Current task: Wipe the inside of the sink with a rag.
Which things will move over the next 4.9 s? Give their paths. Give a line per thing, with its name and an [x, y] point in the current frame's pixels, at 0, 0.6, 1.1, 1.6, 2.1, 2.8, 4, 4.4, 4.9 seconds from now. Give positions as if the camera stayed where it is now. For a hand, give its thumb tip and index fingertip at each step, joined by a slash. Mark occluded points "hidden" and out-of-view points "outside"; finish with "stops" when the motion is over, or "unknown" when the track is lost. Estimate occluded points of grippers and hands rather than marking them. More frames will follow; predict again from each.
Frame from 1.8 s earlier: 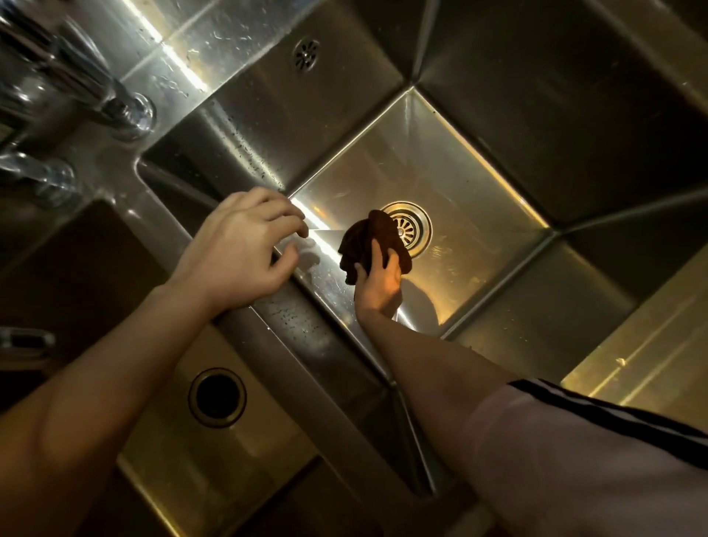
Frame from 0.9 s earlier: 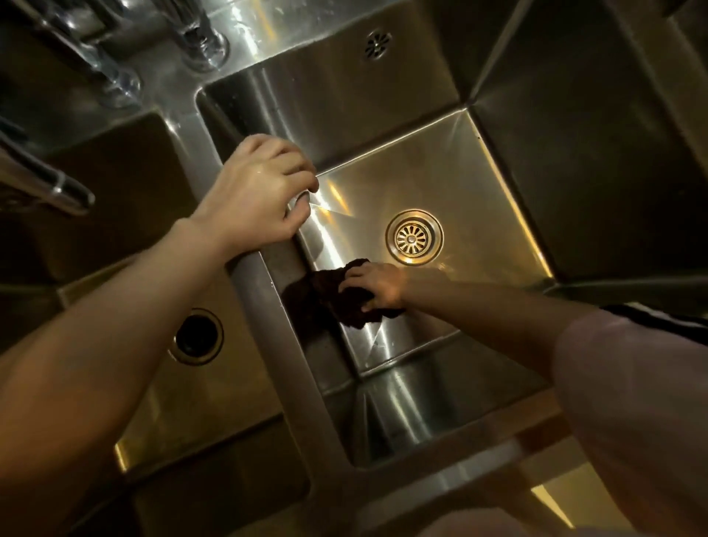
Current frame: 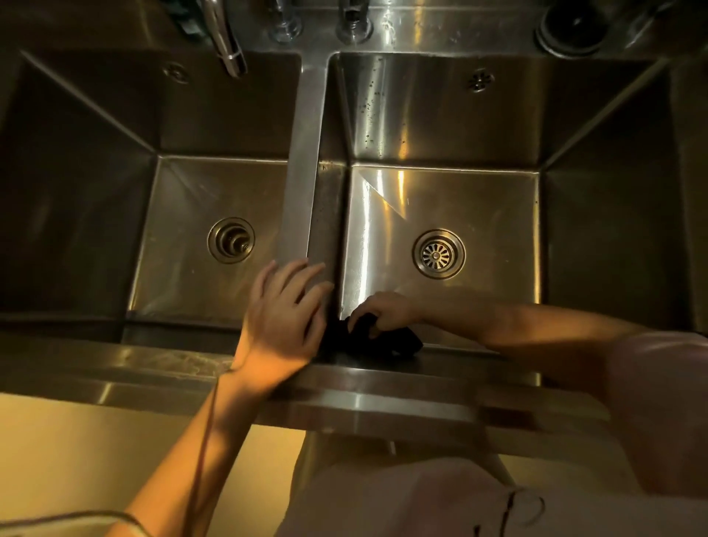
dark brown rag: [378, 338] [375, 341] [396, 338] [377, 344] [386, 344] [403, 345] [434, 346] [453, 350] [449, 345]
left hand: [318, 309]/[323, 289] [314, 337]/[315, 315] [314, 352]/[317, 331] [323, 344]/[323, 323] [336, 349]/[332, 328] [348, 344]/[347, 326] [379, 344]/[376, 336] stops
right hand: [374, 335]/[351, 327] [382, 344]/[348, 333] [407, 334]/[382, 330] [377, 342]/[344, 331] [395, 343]/[364, 331] [418, 346]/[386, 335] [449, 348]/[419, 338] [468, 355]/[436, 343] [461, 344]/[435, 336]

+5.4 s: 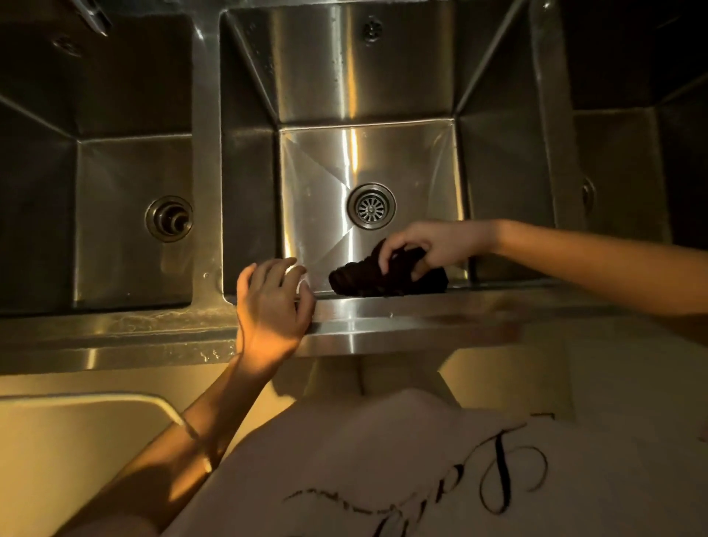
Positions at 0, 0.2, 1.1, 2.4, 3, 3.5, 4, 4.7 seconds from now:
dark brown rag: [387, 275] [385, 276] [407, 279] [449, 275] [441, 281] [469, 275] [489, 269] [375, 281]
left hand: [301, 280]/[300, 277] [302, 281]/[301, 276] [305, 280]/[302, 273] [350, 273]/[347, 274] [347, 273]/[345, 276] [345, 274]/[342, 275] [342, 276]/[340, 274] [250, 281]/[234, 266]
right hand: [412, 280]/[381, 270] [412, 281]/[384, 272] [426, 274]/[396, 272] [469, 269]/[436, 267] [443, 262]/[428, 272] [459, 263]/[444, 270] [511, 261]/[485, 263] [384, 272]/[362, 268]

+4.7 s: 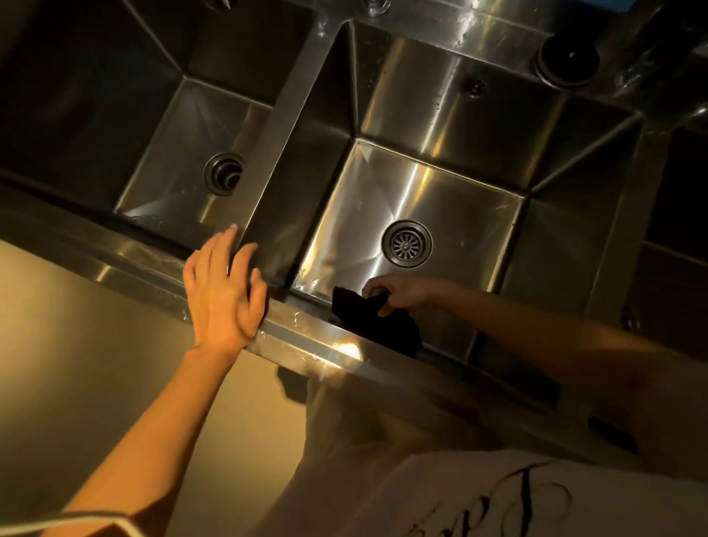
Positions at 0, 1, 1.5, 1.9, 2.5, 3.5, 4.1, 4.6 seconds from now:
dark brown rag: [374, 317] [309, 294] [283, 276] [284, 272] [280, 256] [291, 258] [289, 230] [301, 245]
left hand: [255, 268]/[248, 247] [254, 269]/[245, 233] [254, 262]/[230, 222] [258, 259]/[238, 223] [261, 261]/[240, 224] [260, 266]/[247, 235] [261, 267]/[244, 230] [258, 267]/[249, 238]
right hand: [385, 313]/[367, 299] [309, 294]/[299, 276] [280, 284]/[262, 255] [307, 282]/[298, 265] [289, 265]/[284, 240] [298, 258]/[304, 241] [287, 233]/[293, 210] [299, 250]/[305, 233]

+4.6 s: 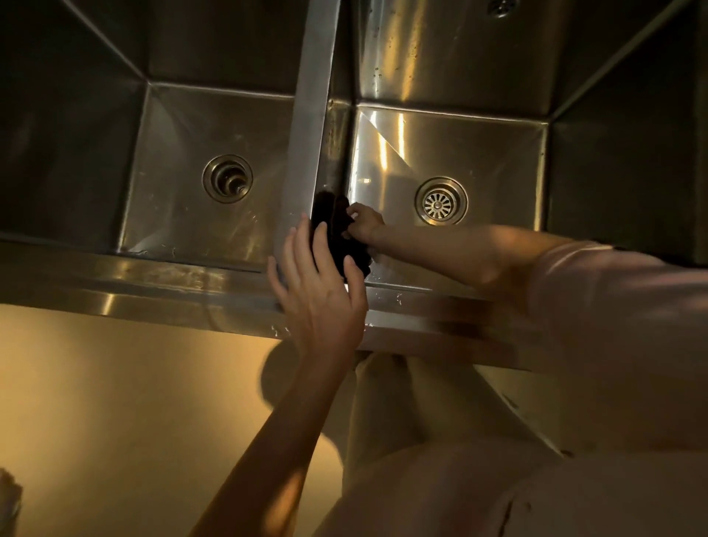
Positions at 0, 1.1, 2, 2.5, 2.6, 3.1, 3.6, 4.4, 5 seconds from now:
dark brown rag: [341, 230] [347, 200] [343, 180] [351, 151] [351, 126] [350, 157] [352, 142] [357, 143] [354, 73]
left hand: [341, 257]/[318, 228] [333, 166]/[326, 141] [330, 168]/[321, 133] [339, 165]/[323, 135] [342, 164]/[323, 133] [345, 165]/[324, 133] [345, 167]/[325, 134] [345, 168]/[326, 140] [343, 170]/[329, 143]
right hand: [342, 236]/[341, 217] [350, 201]/[349, 185] [348, 183]/[350, 163] [344, 151]/[348, 127] [342, 130]/[348, 96] [351, 161]/[353, 143] [349, 137]/[353, 116] [355, 136]/[358, 118] [357, 64]/[365, 37]

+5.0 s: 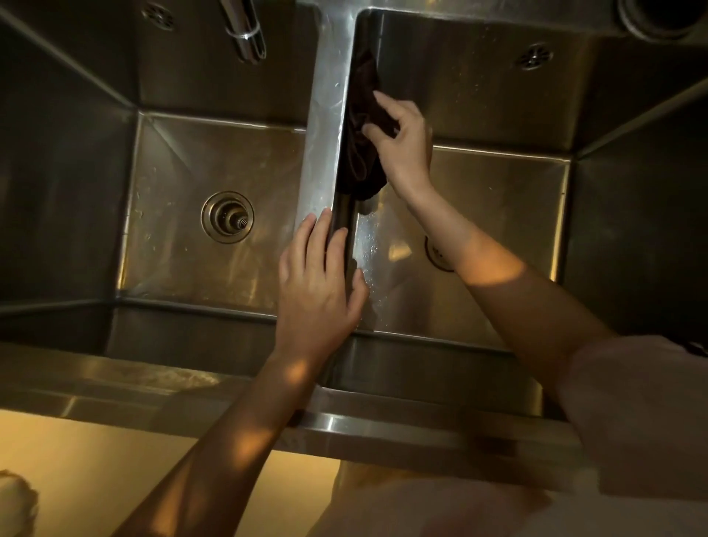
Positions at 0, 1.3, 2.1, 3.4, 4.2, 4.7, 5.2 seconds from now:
dark brown rag: [364, 135] [372, 115] [370, 120] [396, 42] [400, 129] [415, 72] [407, 142]
left hand: [353, 266]/[337, 233] [367, 152]/[361, 120] [362, 163]/[361, 132] [373, 119]/[379, 106] [375, 121]/[377, 114] [376, 123]/[382, 115] [375, 124]/[379, 122]
right hand: [368, 128]/[376, 96] [370, 115]/[376, 88] [373, 112]/[377, 86] [404, 74]/[416, 48] [410, 144]/[415, 124] [431, 88]/[443, 60] [420, 146]/[420, 128]

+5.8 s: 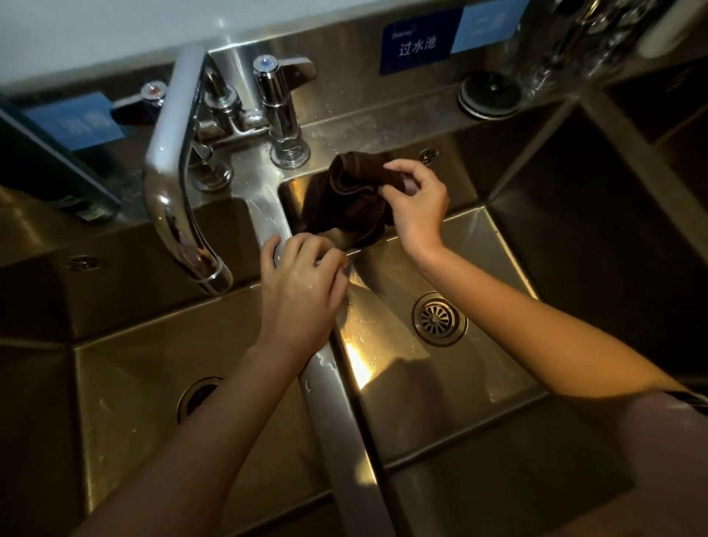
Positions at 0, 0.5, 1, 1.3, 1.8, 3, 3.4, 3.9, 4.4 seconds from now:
dark brown rag: [352, 196] [361, 250] [368, 181] [354, 233] [330, 210] [385, 178] [374, 238] [405, 190] [403, 220]
right hand: [384, 192]/[387, 168] [374, 247]/[372, 233] [399, 175]/[400, 147] [367, 232]/[364, 214] [347, 200]/[345, 178] [417, 169]/[421, 145] [391, 238]/[390, 223] [432, 185]/[432, 162] [426, 218]/[426, 203]

